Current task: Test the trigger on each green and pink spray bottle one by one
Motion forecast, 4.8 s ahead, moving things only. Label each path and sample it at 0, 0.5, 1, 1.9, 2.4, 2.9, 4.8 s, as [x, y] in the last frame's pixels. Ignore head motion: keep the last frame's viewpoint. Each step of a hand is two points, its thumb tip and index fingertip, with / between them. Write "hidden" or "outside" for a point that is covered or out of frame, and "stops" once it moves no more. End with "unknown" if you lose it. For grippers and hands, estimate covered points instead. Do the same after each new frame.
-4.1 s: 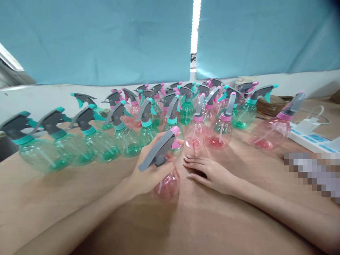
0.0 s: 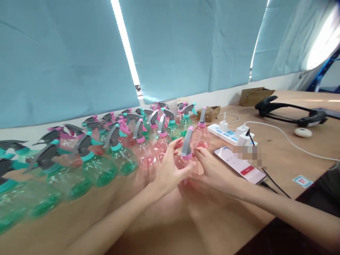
pink spray bottle with grey head: [187, 160] [185, 136] stops
pink spray bottle with grey head: [201, 131] [201, 131] [201, 131] [202, 130] [204, 139] [97, 225] hidden
left hand: [193, 163]/[184, 141] [179, 181]/[178, 168] [180, 182]/[179, 168] [179, 181]/[179, 169] [176, 180]/[176, 169] [136, 183]/[132, 158] unknown
right hand: [187, 169]/[188, 153] [184, 144]/[186, 133] [183, 143]/[186, 132] [197, 127]/[202, 126] [197, 134]/[202, 132] [133, 195]/[139, 194] [143, 196]/[140, 185]

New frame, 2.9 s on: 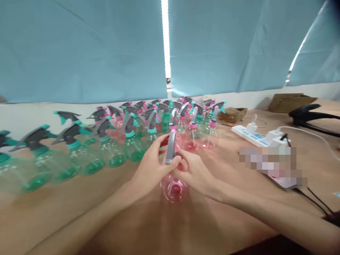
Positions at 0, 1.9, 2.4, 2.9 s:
right hand: [172, 167]/[178, 166] [170, 174]/[166, 165] stops

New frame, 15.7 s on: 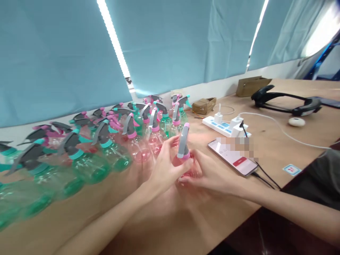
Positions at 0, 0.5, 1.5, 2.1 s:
pink spray bottle with grey head: [185, 159] [197, 130] [195, 127] [195, 127]
left hand: [187, 160]/[179, 140] [184, 168]/[186, 161] [179, 179]/[183, 168] [79, 249]/[91, 224]
right hand: [183, 177]/[179, 155] [194, 139]/[195, 126] [191, 145]/[193, 128] [105, 235]/[101, 213]

